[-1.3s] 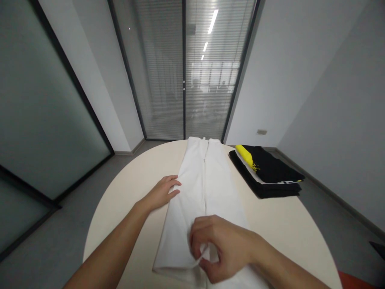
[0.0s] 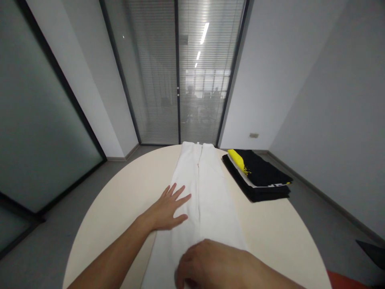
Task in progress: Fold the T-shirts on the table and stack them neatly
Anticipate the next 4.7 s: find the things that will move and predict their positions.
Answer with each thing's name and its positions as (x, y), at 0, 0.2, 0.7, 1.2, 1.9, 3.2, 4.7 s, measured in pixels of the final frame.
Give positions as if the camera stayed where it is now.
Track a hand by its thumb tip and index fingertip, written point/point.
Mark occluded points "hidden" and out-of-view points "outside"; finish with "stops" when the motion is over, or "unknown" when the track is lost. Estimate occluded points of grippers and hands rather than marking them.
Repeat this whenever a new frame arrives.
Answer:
left hand: (185, 218)/(191, 196) (186, 221)/(193, 198) (187, 213)/(187, 192) (186, 217)/(189, 196) (194, 244)/(198, 205) outside/(211, 277) (197, 275)/(216, 264)
right hand: outside outside (201, 267)/(186, 257) (209, 240)/(198, 237) (206, 211)/(200, 214) (210, 195)/(206, 186) (201, 183)/(203, 174)

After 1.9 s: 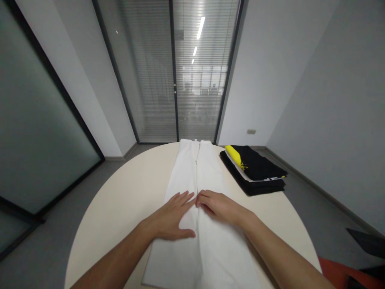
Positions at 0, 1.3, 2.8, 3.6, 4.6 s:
white T-shirt: (197, 206) (198, 206) (198, 201) (198, 204) (198, 196)
left hand: (193, 237)/(197, 200) (206, 281)/(210, 266) (196, 266)/(214, 255) (197, 274)/(197, 272) (199, 225)/(195, 214)
right hand: (205, 206)/(198, 208) (208, 191)/(204, 182) (199, 179)/(201, 171) (205, 222)/(200, 221) (201, 230)/(201, 225)

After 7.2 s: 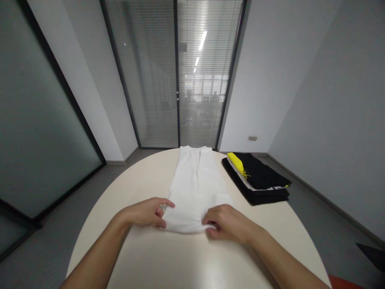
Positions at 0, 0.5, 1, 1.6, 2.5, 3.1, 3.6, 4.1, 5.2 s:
white T-shirt: (197, 194) (197, 216) (198, 217) (198, 215) (196, 213) (197, 212) (196, 210) (194, 196) (193, 226)
left hand: (165, 230)/(174, 210) (176, 215)/(177, 208) (177, 219)/(178, 217) (181, 208)/(186, 203) (171, 203)/(179, 203) (173, 201)/(179, 200) (170, 199)/(173, 186) (172, 190)/(171, 177) (172, 195)/(168, 196)
right hand: (213, 232)/(206, 232) (217, 228)/(213, 221) (217, 224)/(218, 218) (214, 208)/(208, 202) (202, 205)/(197, 196) (196, 200)/(196, 201) (198, 196)/(197, 196) (198, 177)/(193, 172) outside

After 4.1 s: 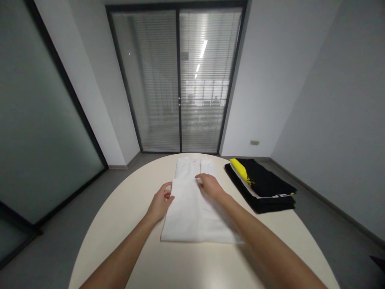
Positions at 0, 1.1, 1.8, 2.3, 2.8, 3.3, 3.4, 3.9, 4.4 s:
white T-shirt: (197, 204) (197, 236) (199, 238) (199, 240) (199, 240) (199, 231) (199, 227) (198, 217) (198, 216)
left hand: (175, 198)/(173, 184) (175, 203)/(171, 204) (173, 218)/(174, 217) (174, 205)/(173, 197) (174, 195)/(173, 193) (176, 186)/(175, 185) (175, 178)/(175, 177) (177, 173)/(176, 170) (176, 172)/(176, 170)
right hand: (201, 184)/(196, 178) outside (222, 220)/(220, 215) (223, 207)/(222, 197) (222, 195)/(223, 193) (219, 182)/(220, 187) (220, 176)/(221, 180) (217, 171)/(216, 172) (215, 171)/(216, 169)

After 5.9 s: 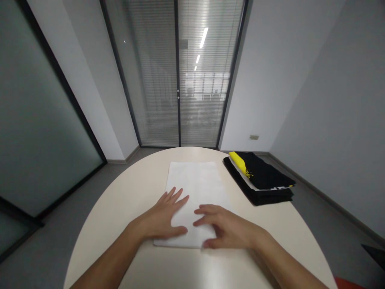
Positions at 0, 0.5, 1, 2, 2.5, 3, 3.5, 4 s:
white T-shirt: (196, 202) (196, 202) (196, 203) (197, 218) (200, 232) (200, 233) (201, 232) (199, 218)
left hand: (186, 231)/(189, 198) (204, 250)/(210, 212) (180, 196)/(177, 186) (167, 187)/(167, 185) (169, 185)/(167, 177) (168, 184)/(171, 178) (173, 184)/(170, 180) (167, 173)/(165, 170)
right hand: (207, 253)/(194, 221) (212, 214)/(204, 199) (206, 208)/(205, 192) (213, 271)/(212, 270) (214, 198)/(210, 196) (219, 182)/(220, 184) (222, 180)/(224, 181) (226, 178)/(222, 172)

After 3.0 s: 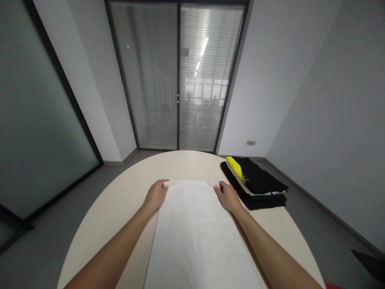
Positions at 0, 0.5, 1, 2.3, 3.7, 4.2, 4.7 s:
white T-shirt: (196, 238) (197, 235) (195, 222) (198, 237) (194, 211) (195, 210) (192, 211)
left hand: (166, 187)/(169, 182) (170, 187)/(168, 183) (165, 176)/(164, 173) (167, 200)/(162, 204) (167, 222)/(169, 219) (165, 223)/(161, 225) (185, 214)/(185, 193)
right hand: (215, 186)/(217, 189) (218, 184)/(221, 186) (223, 183)/(219, 177) (225, 210)/(233, 212) (221, 228)/(215, 218) (224, 222)/(225, 225) (197, 216)/(197, 195)

